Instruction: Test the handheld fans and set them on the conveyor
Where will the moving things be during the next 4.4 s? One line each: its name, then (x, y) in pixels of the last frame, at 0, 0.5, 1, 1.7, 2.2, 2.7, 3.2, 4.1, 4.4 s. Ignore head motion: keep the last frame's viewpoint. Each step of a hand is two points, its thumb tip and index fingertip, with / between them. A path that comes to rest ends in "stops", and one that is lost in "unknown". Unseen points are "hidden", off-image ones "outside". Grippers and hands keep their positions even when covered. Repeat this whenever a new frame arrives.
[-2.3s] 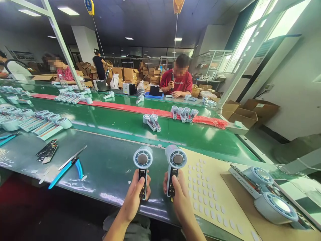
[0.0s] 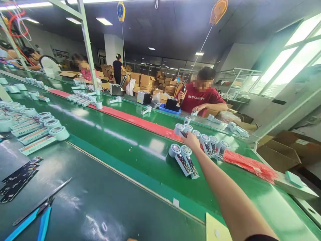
light blue handheld fan: (188, 132) (188, 133) (192, 137) stops
light blue handheld fan: (179, 158) (179, 158) (189, 165) hidden hidden hidden hidden hidden hidden
light blue handheld fan: (189, 160) (189, 160) (200, 166) hidden hidden hidden hidden hidden hidden
right hand: (182, 137)/(186, 135) (182, 135)/(186, 134) (193, 173)/(198, 164) unknown

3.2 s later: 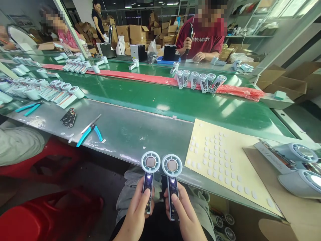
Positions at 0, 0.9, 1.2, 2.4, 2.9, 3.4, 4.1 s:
light blue handheld fan: (149, 178) (149, 179) (149, 179) hidden hidden (101, 134) (158, 165)
light blue handheld fan: (173, 181) (173, 182) (173, 181) hidden (176, 179) (176, 155) (176, 158)

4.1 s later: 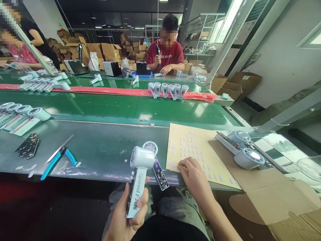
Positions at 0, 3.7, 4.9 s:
light blue handheld fan: (139, 177) outside hidden
left hand: (130, 184)/(146, 180) outside (227, 139)/(234, 134)
right hand: (180, 165)/(179, 169) outside (253, 136)/(254, 135)

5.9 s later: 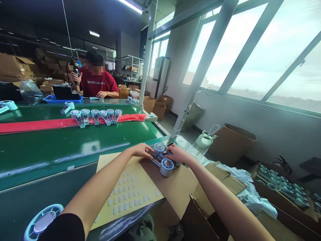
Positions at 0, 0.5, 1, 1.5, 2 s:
left hand: (152, 158)/(154, 154) (156, 162)/(157, 158) (159, 162)/(161, 158) (157, 163)/(159, 159) (138, 164)/(141, 164)
right hand: (166, 156)/(167, 153) (165, 157)/(168, 155) (163, 157)/(167, 156) (163, 164)/(165, 160) (160, 170)/(162, 161)

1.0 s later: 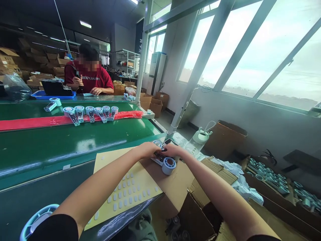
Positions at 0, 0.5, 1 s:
left hand: (158, 158)/(159, 154) (155, 160)/(157, 155) (137, 161)/(140, 160)
right hand: (161, 154)/(165, 152) (161, 160)/(162, 156) (158, 166)/(160, 157)

